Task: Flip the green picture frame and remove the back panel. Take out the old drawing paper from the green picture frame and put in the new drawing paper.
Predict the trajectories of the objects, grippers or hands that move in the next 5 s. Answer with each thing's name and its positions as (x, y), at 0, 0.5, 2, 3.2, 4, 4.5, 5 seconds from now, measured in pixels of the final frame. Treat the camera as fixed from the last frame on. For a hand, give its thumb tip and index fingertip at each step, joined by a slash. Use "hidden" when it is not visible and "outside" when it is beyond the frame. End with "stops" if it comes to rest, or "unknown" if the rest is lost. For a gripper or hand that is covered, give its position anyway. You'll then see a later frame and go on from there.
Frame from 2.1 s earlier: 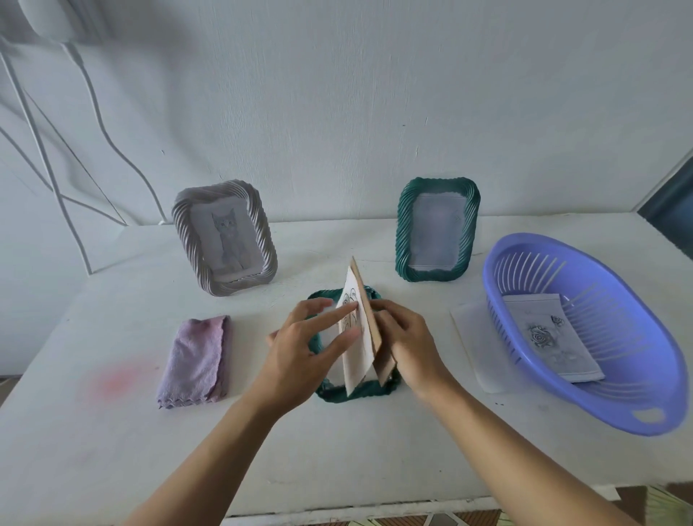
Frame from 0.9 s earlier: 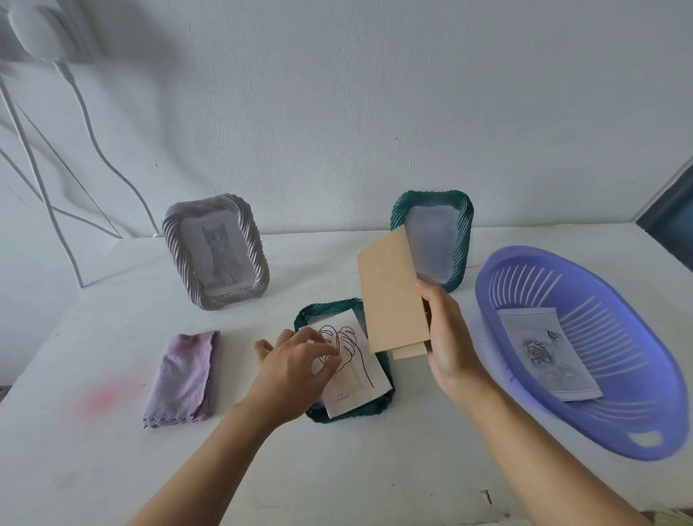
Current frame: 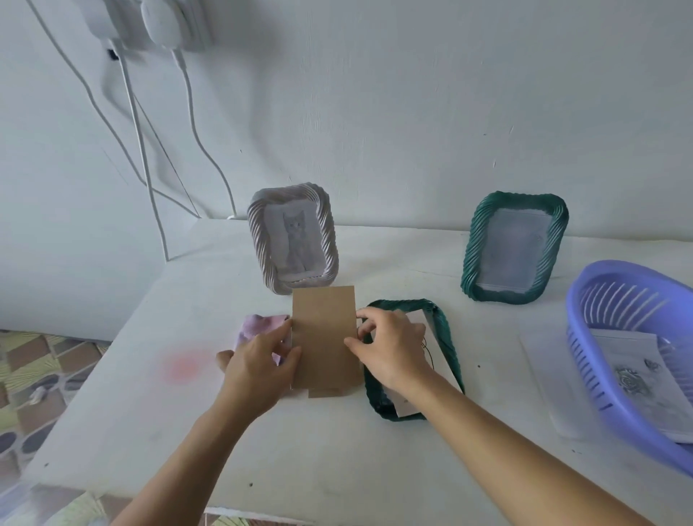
leaf drawing paper: (420, 363) (420, 363) (427, 357) (495, 352) (559, 378) (569, 402) (555, 417)
purple plastic basket: (650, 363) (650, 363) (650, 363) (650, 363) outside outside (691, 388)
left hand: (293, 340)/(297, 328) (300, 353)/(303, 351) (396, 320)/(389, 317) (450, 340)/(453, 312) (532, 361)/(530, 324) (558, 387)/(542, 349) (557, 330)/(562, 326)
right hand: (347, 328)/(353, 311) (351, 343)/(356, 330) (436, 352)/(438, 332) (514, 335)/(521, 299) (627, 346)/(627, 310) (601, 354)/(608, 317) (610, 349)/(608, 326)

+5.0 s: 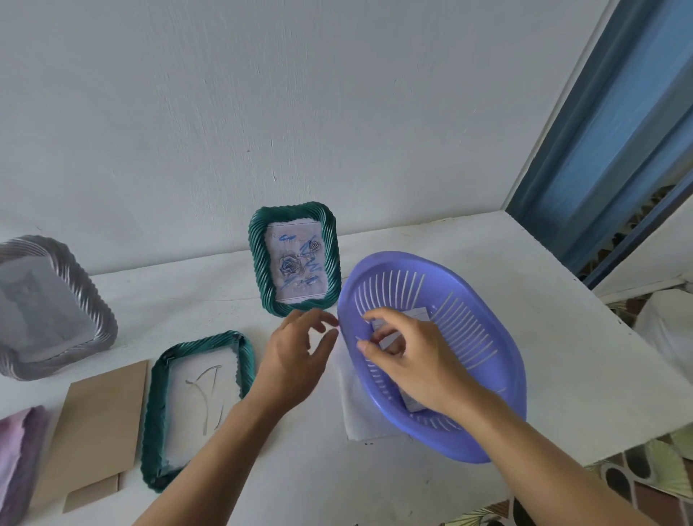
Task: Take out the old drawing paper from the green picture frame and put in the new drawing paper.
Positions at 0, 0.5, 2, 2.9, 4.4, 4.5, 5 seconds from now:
rose drawing paper: (412, 352) (417, 358) (414, 335) (222, 410) (180, 411) (179, 411) (170, 409)
left hand: (333, 333)/(337, 327) (361, 322)/(349, 297) (367, 326)/(349, 295) (251, 397)/(245, 351) (170, 415)/(179, 402) (169, 411)/(180, 400) (174, 413)/(182, 383)
right hand: (359, 343)/(361, 319) (414, 327)/(410, 303) (430, 290)/(432, 294) (252, 316)/(249, 328) (222, 399)/(229, 377) (223, 396)/(227, 376) (221, 391)/(229, 369)

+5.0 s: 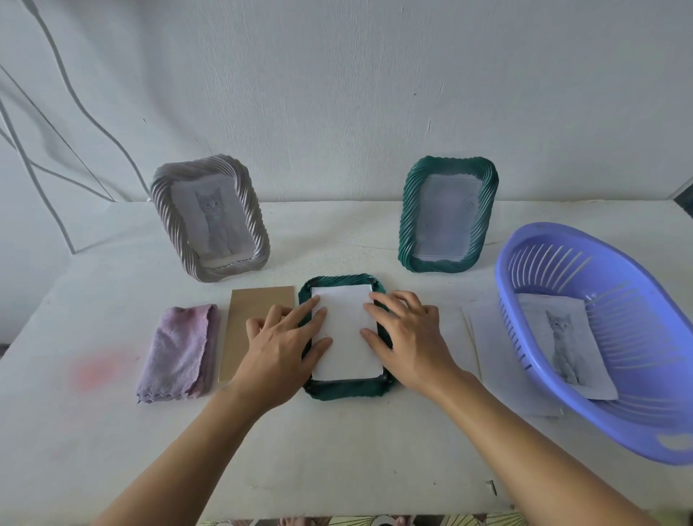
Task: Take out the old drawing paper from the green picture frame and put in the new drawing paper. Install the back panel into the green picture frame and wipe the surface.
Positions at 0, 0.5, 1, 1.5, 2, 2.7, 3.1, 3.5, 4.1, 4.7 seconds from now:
brown cardboard back panel: (256, 331) (256, 331) (256, 331) (256, 331) (258, 335) (268, 311) (306, 321) (346, 327) (347, 334) (347, 340)
rose drawing paper: (345, 333) (345, 334) (346, 337) (327, 342) (327, 342) (327, 342) (327, 342) hidden hidden hidden
left hand: (328, 337)/(325, 313) (330, 348)/(324, 306) (332, 352)/(324, 308) (235, 314)/(237, 308) (233, 334)/(235, 316) (271, 318)/(265, 273) (306, 323)/(297, 286) (332, 329)/(314, 283) (338, 334)/(319, 295) (338, 339)/(320, 311)
right hand: (363, 328)/(366, 310) (358, 337)/(366, 307) (358, 338)/(366, 306) (313, 317)/(314, 310) (265, 342)/(278, 327) (279, 291)/(268, 293) (341, 305)/(332, 297) (378, 320)/(377, 288) (365, 326)/(375, 298) (363, 333)/(372, 311)

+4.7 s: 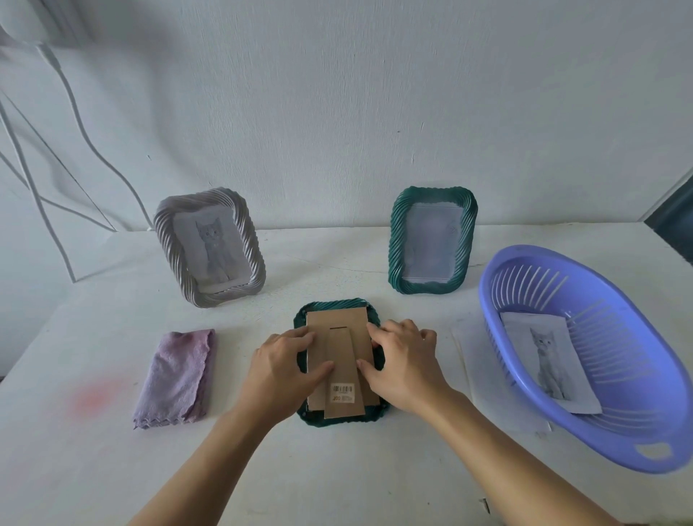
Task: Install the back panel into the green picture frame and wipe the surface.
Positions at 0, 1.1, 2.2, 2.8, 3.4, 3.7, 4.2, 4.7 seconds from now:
left hand: (331, 360)/(314, 333) (333, 362)/(312, 344) (311, 326)/(305, 307) (314, 320)/(309, 308) (314, 322)/(313, 314) (311, 324)/(314, 315) (313, 321)/(314, 316) (305, 404)/(314, 384)
right hand: (356, 354)/(364, 332) (356, 356)/(362, 326) (359, 332)/(364, 302) (361, 331)/(361, 299) (361, 332)/(360, 309) (364, 334)/(361, 309) (365, 331)/(359, 306) (378, 372)/(370, 366)

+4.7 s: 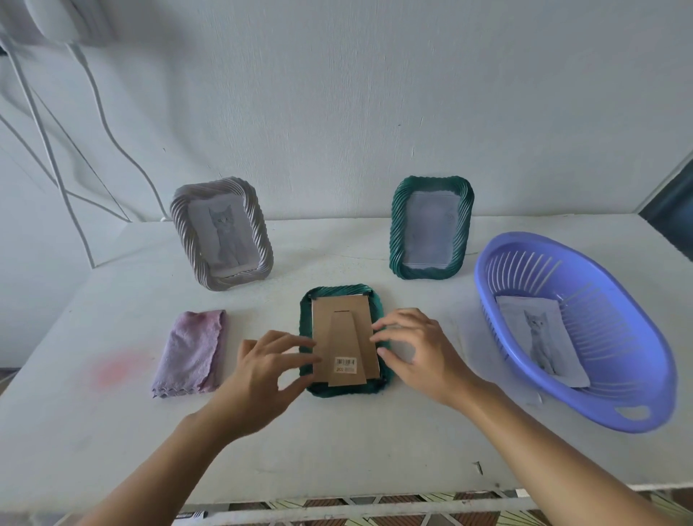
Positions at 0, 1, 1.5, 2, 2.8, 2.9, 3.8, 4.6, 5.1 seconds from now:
green picture frame: (344, 341) (344, 341) (344, 341) (344, 341) (344, 341) (344, 341) (344, 337) (325, 320) (328, 340)
rose drawing paper: hidden hidden hidden hidden hidden hidden hidden (320, 309) (322, 328)
left hand: (312, 376)/(320, 358) (316, 386)/(317, 373) (317, 372)/(315, 375) (320, 380)/(318, 375) (318, 374)/(319, 371) (317, 375)/(317, 373) (350, 346)/(345, 321) (308, 314)/(317, 281) (294, 341)/(287, 313)
right hand: (379, 346)/(372, 342) (374, 376)/(370, 358) (377, 369)/(370, 360) (378, 368)/(371, 360) (375, 364)/(370, 357) (376, 363)/(370, 357) (374, 325)/(369, 316) (355, 296)/(350, 283) (364, 334)/(358, 324)

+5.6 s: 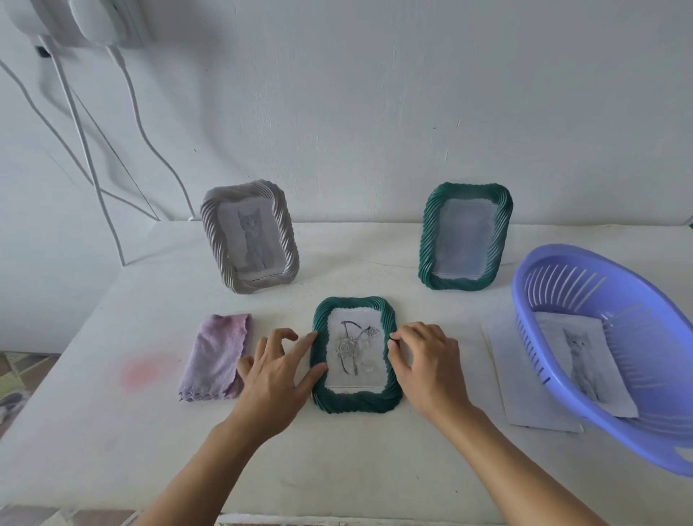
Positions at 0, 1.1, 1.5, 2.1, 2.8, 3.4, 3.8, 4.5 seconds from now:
lilac cleaning cloth: hidden (239, 351) (330, 334) (364, 313) (350, 322) (346, 332) (347, 320) (356, 376)
left hand: (322, 361)/(314, 328) (239, 347)/(247, 325) (313, 333)/(323, 308) (338, 334)/(350, 295) (320, 363)/(324, 326) (321, 365)/(325, 329) (322, 365)/(323, 326) (330, 386)/(323, 326)
right hand: (395, 343)/(396, 347) (372, 341)/(373, 327) (349, 336)/(343, 305) (371, 320)/(366, 295) (348, 346)/(357, 326) (355, 360)/(342, 341) (362, 340)/(341, 315) (375, 381)/(359, 390)

